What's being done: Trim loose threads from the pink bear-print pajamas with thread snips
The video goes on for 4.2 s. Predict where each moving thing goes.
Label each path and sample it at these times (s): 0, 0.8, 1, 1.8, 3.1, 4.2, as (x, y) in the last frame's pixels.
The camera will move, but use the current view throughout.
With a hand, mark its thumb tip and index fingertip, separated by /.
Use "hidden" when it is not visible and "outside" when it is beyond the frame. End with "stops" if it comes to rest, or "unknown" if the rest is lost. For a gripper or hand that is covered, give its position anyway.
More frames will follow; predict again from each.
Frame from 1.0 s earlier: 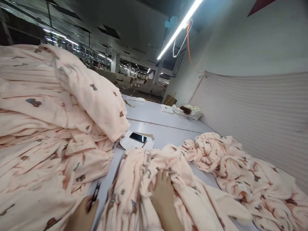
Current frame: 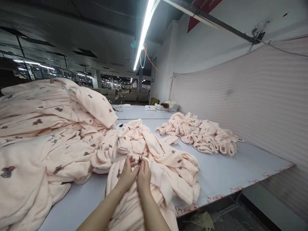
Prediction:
black thread snips: (140, 161) (156, 188) (159, 193) (157, 153) (139, 183) (145, 179)
pink bear-print pajama garment: (147, 164) (135, 180) (137, 178) (142, 177) (137, 168) (138, 165)
left hand: (138, 164)/(134, 157) (118, 202)/(118, 186) (125, 206)/(124, 184) (98, 170)/(96, 165) (123, 183)/(124, 178) (128, 167)/(133, 169)
right hand: (143, 160)/(139, 158) (148, 189)/(152, 175) (156, 192)/(155, 184) (152, 153)/(149, 151) (137, 186)/(136, 181) (143, 176)/(140, 175)

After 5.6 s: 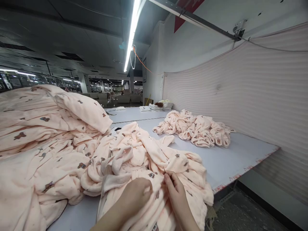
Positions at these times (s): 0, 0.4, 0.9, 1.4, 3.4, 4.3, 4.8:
black thread snips: (167, 175) (175, 187) (160, 189) (159, 191) (177, 185) (172, 212) (166, 210)
left hand: (149, 188)/(148, 187) (130, 177)/(126, 179) (149, 184)/(150, 183) (144, 183)/(143, 174) (153, 180)/(153, 175) (154, 200)/(159, 201) (154, 203)/(158, 206)
right hand: (167, 176)/(164, 179) (169, 188)/(170, 189) (160, 191)/(157, 189) (156, 193)/(155, 188) (177, 184)/(174, 189) (166, 212)/(167, 212) (165, 207)/(160, 202)

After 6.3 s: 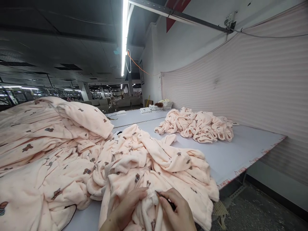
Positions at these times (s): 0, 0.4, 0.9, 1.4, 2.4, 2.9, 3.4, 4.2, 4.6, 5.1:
black thread snips: (168, 200) (168, 202) (163, 202) (185, 201) (160, 214) (157, 217) (152, 221) (149, 213) stops
pink bear-print pajama garment: (150, 175) (151, 175) (150, 176) (149, 177) (141, 182) stops
right hand: (161, 198)/(157, 196) (161, 200)/(157, 197) (161, 202)/(158, 194) (178, 199)/(184, 206) (153, 215)/(155, 216) unknown

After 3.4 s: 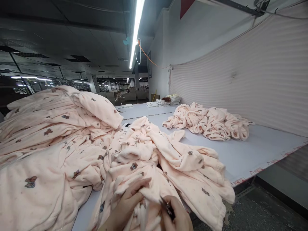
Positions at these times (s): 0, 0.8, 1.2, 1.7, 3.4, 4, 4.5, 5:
black thread snips: (168, 209) (166, 201) (167, 201) (167, 199) (194, 205) (183, 205) (164, 208) (158, 202)
left hand: (145, 194)/(149, 184) (146, 184)/(150, 189) stops
right hand: (164, 203)/(161, 203) (163, 199)/(161, 195) (162, 200)/(160, 196) (161, 197)/(159, 193) (187, 198)/(185, 209) (176, 205)/(174, 206) (157, 207)/(157, 204) (150, 201)/(149, 196)

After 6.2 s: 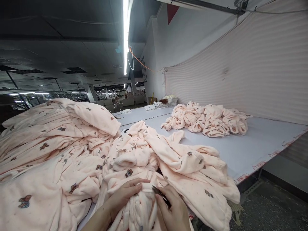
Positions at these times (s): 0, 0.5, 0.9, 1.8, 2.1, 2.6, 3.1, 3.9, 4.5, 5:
black thread snips: (162, 196) (154, 193) (183, 204) (184, 159) (185, 172) (177, 192) (187, 190) (173, 195) (178, 180) (175, 185)
pink bear-print pajama garment: (152, 173) (150, 174) (151, 180) (154, 167) (158, 161) (149, 170) (152, 169) (150, 170) (151, 167) (151, 166)
left hand: (144, 185)/(150, 182) (143, 188)/(150, 179) (144, 184)/(147, 184) (150, 172)/(152, 171) (156, 152)/(155, 149) (143, 194)/(144, 196) (158, 211)/(162, 207) (156, 207)/(158, 206) (159, 184)/(167, 183) (161, 182)/(169, 182)
right hand: (158, 194)/(154, 191) (154, 195)/(152, 195) (176, 205)/(180, 205) (181, 159)/(179, 156) (186, 173)/(180, 168) (168, 196)/(166, 197) (188, 192)/(184, 189) (174, 194)/(168, 193) (176, 182)/(175, 181) (176, 186)/(171, 183)

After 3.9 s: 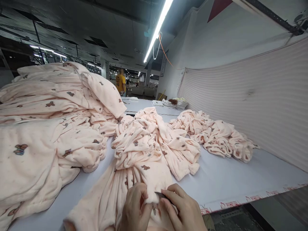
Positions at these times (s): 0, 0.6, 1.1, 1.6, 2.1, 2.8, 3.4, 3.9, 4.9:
black thread snips: (165, 198) (172, 185) (168, 188) (172, 192) (190, 187) (190, 212) (181, 198) (172, 195) (163, 197)
left hand: (143, 202)/(146, 203) (153, 182)/(162, 184) (157, 181)/(164, 184) (163, 178)/(168, 186) (169, 185)/(167, 172) (170, 175)/(169, 168) (163, 200)/(163, 196) (152, 201)/(153, 191) (151, 188)/(151, 199)
right hand: (166, 198)/(160, 194) (169, 185)/(169, 184) (169, 189)/(164, 184) (174, 191)/(169, 187) (183, 186)/(182, 188) (179, 211)/(175, 205) (174, 194)/(173, 199) (170, 201)/(166, 191) (164, 199)/(161, 190)

